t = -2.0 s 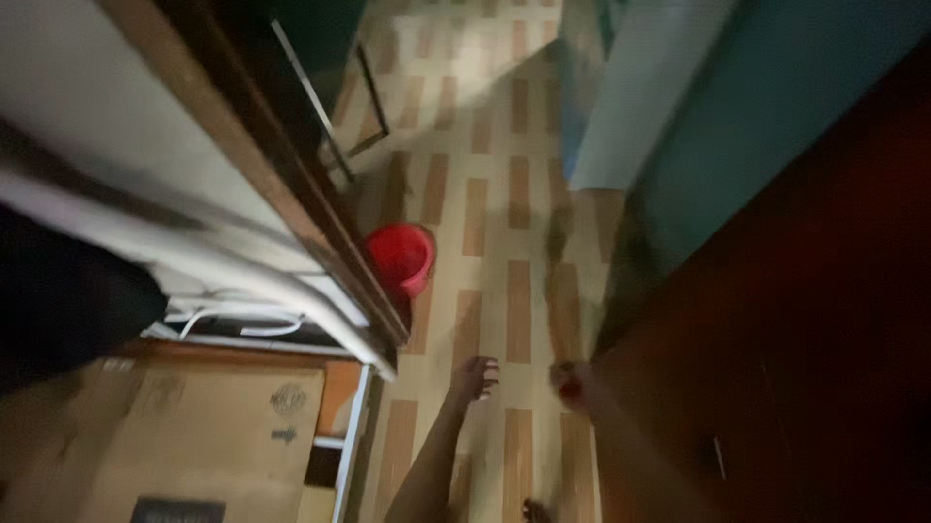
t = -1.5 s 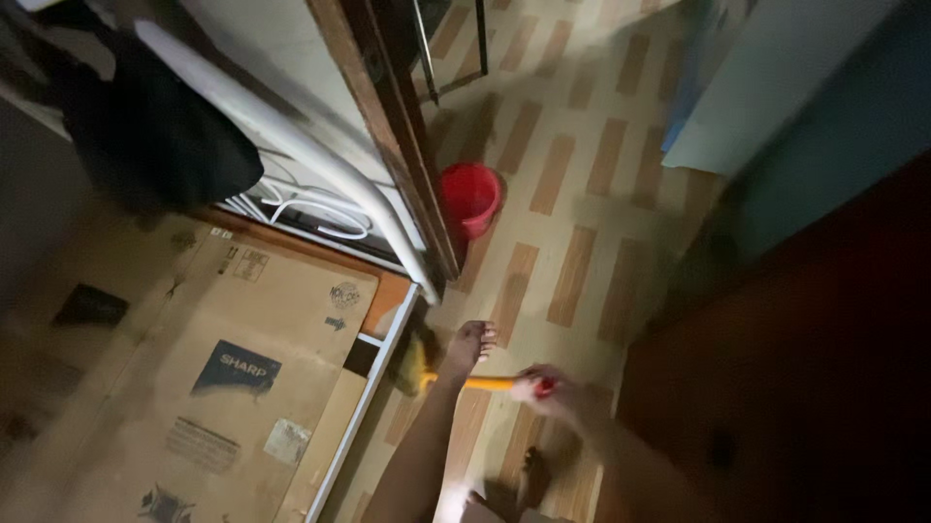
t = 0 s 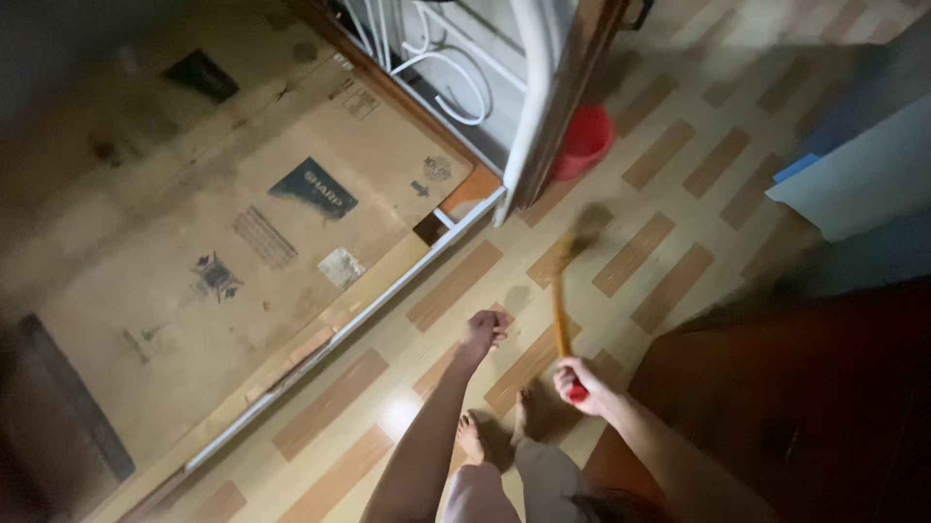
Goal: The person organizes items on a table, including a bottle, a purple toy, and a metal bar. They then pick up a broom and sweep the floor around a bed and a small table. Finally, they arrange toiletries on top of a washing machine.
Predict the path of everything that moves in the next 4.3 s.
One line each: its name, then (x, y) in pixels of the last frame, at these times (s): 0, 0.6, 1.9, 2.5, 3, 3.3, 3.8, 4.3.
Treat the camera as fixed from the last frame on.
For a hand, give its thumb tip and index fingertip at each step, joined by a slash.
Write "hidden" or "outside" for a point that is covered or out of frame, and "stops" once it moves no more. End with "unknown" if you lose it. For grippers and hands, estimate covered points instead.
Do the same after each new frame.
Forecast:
broom with orange handle: (560, 308) (295, 477) (589, 280) (554, 368) (429, 331) (450, 325) (558, 296) (570, 217)
left hand: (492, 309)/(504, 316) (343, 379)/(352, 370) (509, 308)/(518, 309) (495, 317)/(502, 319) (468, 317)/(478, 322) (443, 307)/(455, 313) (461, 284)/(473, 293) (528, 209)/(538, 218)
right hand: (551, 363)/(559, 366) (339, 428)/(337, 437) (593, 340)/(600, 341) (592, 388)/(586, 391) (484, 367)/(487, 367) (487, 338)/(487, 339) (605, 302)/(609, 306) (626, 214)/(622, 217)

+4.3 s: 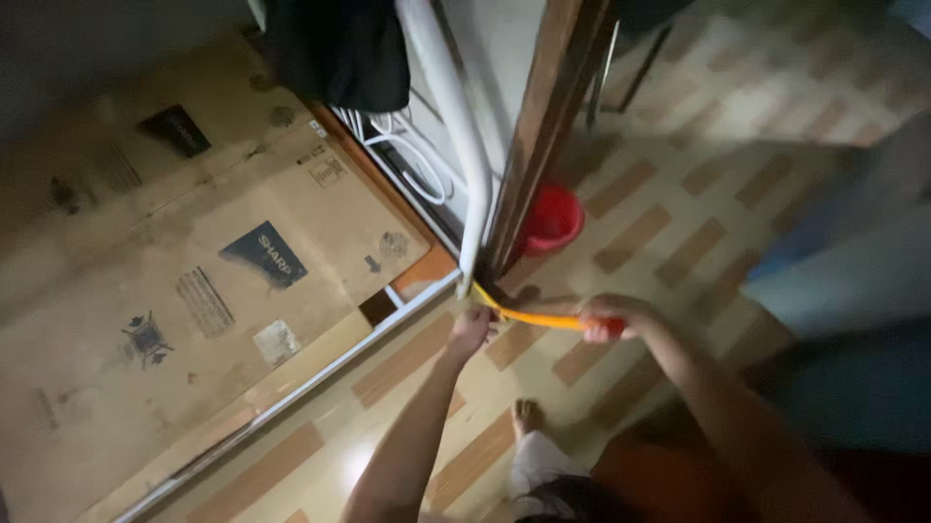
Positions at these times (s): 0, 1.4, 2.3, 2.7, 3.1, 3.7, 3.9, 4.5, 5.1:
broom with orange handle: (527, 317) (478, 206) (524, 289) (566, 333) (506, 334) (531, 342) (463, 357) (537, 359) (510, 351)
left hand: (487, 304)/(497, 312) (522, 270)/(528, 276) (490, 302)/(494, 310) (482, 316)/(484, 323) (466, 327)/(473, 337) (465, 338)/(470, 348) (456, 342)/(459, 351) (467, 363)/(469, 375) (484, 364)/(484, 377)
right hand: (580, 322)/(576, 322) (519, 244)/(514, 245) (578, 305)/(566, 305) (621, 334)/(613, 342) (545, 352)/(546, 357) (509, 383)/(519, 385) (493, 375)/(498, 373) (562, 385)/(561, 387) (553, 373)/(552, 377)

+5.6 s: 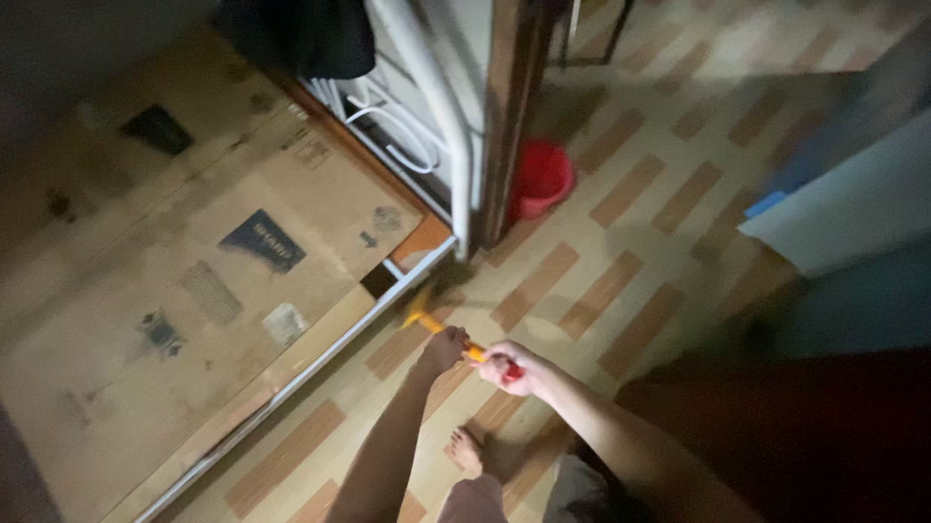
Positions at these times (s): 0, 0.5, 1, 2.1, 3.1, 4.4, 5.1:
broom with orange handle: (442, 333) (436, 311) (483, 338) (578, 304) outside outside outside
left hand: (465, 326)/(467, 336) (445, 367)/(453, 370) (466, 345)/(467, 354) (441, 338)/(448, 343) (301, 515)/(282, 508) outside outside
right hand: (482, 359)/(476, 361) (467, 332)/(471, 332) (541, 357)/(538, 363) (536, 332)/(544, 337) (330, 466)/(328, 485) outside outside

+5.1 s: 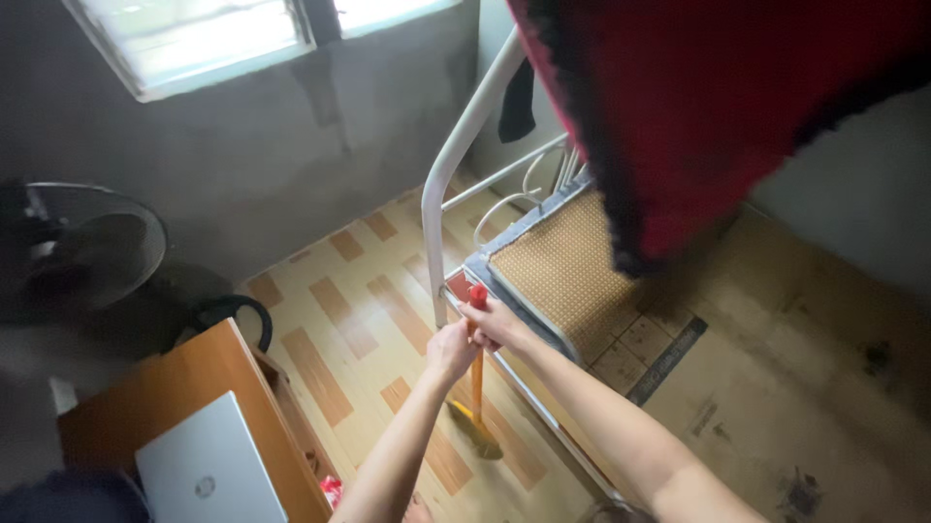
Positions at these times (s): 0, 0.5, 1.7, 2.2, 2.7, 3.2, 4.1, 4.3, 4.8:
broom with orange handle: (477, 381) (443, 320) (435, 238) hidden hidden hidden hidden hidden hidden
left hand: (480, 337)/(476, 331) (425, 277)/(431, 274) (397, 154)/(400, 152) (416, 13)/(423, 15) outside outside outside outside outside
right hand: (460, 304)/(470, 321) (445, 266)/(459, 283) (435, 145)/(437, 161) outside outside outside outside outside outside

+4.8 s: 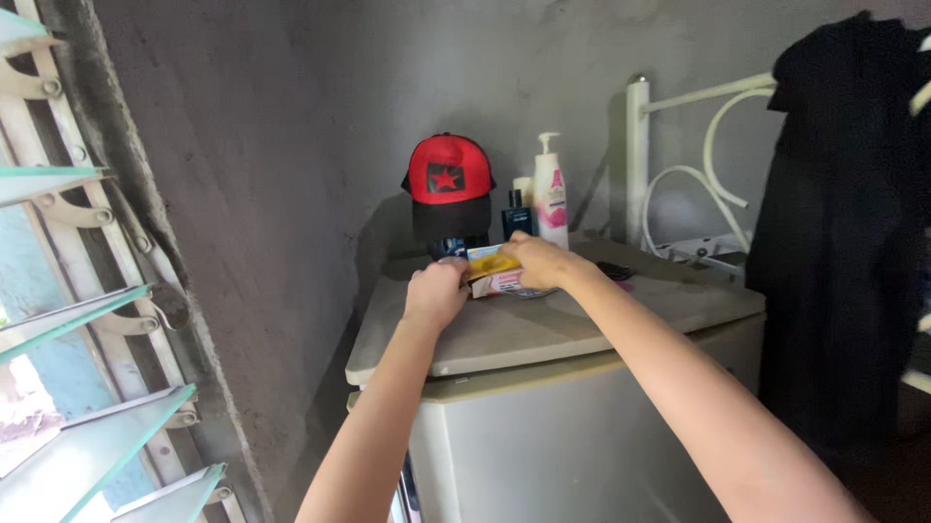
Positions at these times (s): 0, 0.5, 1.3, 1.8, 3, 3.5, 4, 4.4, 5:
yellow tube: (493, 264) (496, 272) (527, 207) (529, 208) (530, 209) (531, 209) (520, 214) (544, 193) (549, 191)
light blue packet: (484, 253) (484, 253) (493, 247) (497, 247) (494, 233) (499, 236) (501, 232) (516, 209) (522, 208)
white and red medicine box: (498, 285) (498, 285) (498, 285) (498, 285) (498, 285) (498, 285) (498, 285) (498, 285) (510, 244)
left hand: (464, 289)/(464, 276) (443, 283)/(446, 268) (466, 257)/(472, 246) (465, 259)/(471, 253) (469, 240)/(467, 236) (471, 240)/(470, 235) (486, 226)/(486, 224) (486, 243)/(477, 230) (506, 268)/(484, 240)
right hand: (526, 275)/(502, 255) (526, 281)/(503, 257) (524, 227)/(524, 210) (529, 230)/(529, 212) (537, 232)/(543, 217) (534, 228)/(543, 215) (519, 231)/(523, 212) (541, 214)/(554, 202) (548, 209)/(560, 197)

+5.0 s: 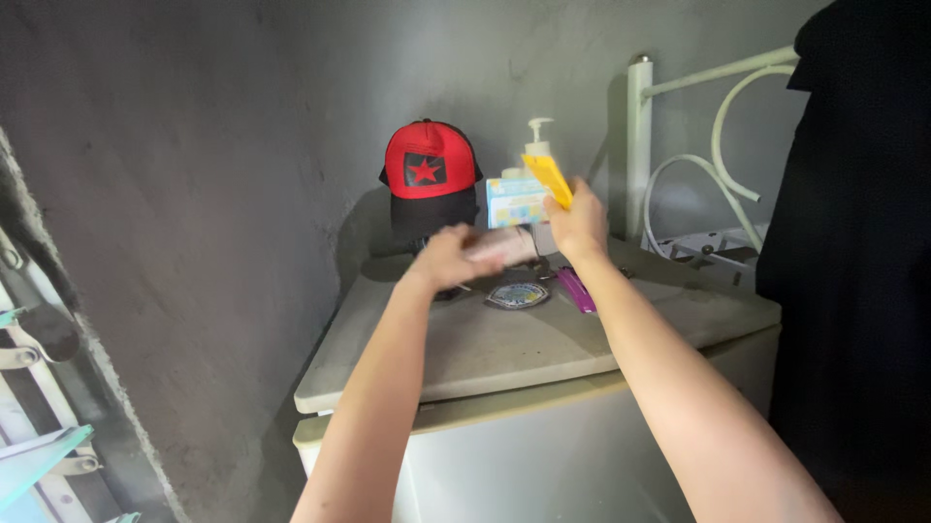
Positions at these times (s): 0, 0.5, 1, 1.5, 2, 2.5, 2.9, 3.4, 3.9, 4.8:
yellow tube: (550, 180) (551, 177) (525, 201) (499, 200) (496, 216) (504, 211) (497, 209) stops
light blue packet: (516, 202) (517, 193) (498, 229) (490, 246) (468, 249) (461, 254) (449, 263) (449, 263) (449, 263) hidden
white and red medicine box: (500, 247) (497, 246) (502, 280) stops
purple comb: (576, 289) (576, 289) (576, 289) (576, 289) (576, 289) (576, 289) (576, 289) (586, 278) (586, 203) (511, 241)
blister pack of dark pills: hidden hidden (607, 270) (607, 270) (607, 270) (607, 270) (607, 270) (595, 248) (584, 226) (556, 227)
left hand: (499, 268)/(475, 234) (488, 272)/(468, 237) (476, 229)/(468, 222) (453, 249)/(456, 246) (442, 225)/(437, 232) (513, 244)/(485, 223) (518, 233)/(496, 216) (545, 258)/(545, 238) (533, 241)/(526, 240) (511, 227)/(511, 227)
right hand: (548, 201)/(562, 187) (547, 193)/(559, 177) (521, 226)/(529, 209) (497, 214)/(506, 206) (491, 235)/(490, 230) (517, 250)/(515, 239) (580, 257)/(617, 258) (587, 289)/(613, 281) (592, 229)/(592, 217) (553, 237)/(552, 229)

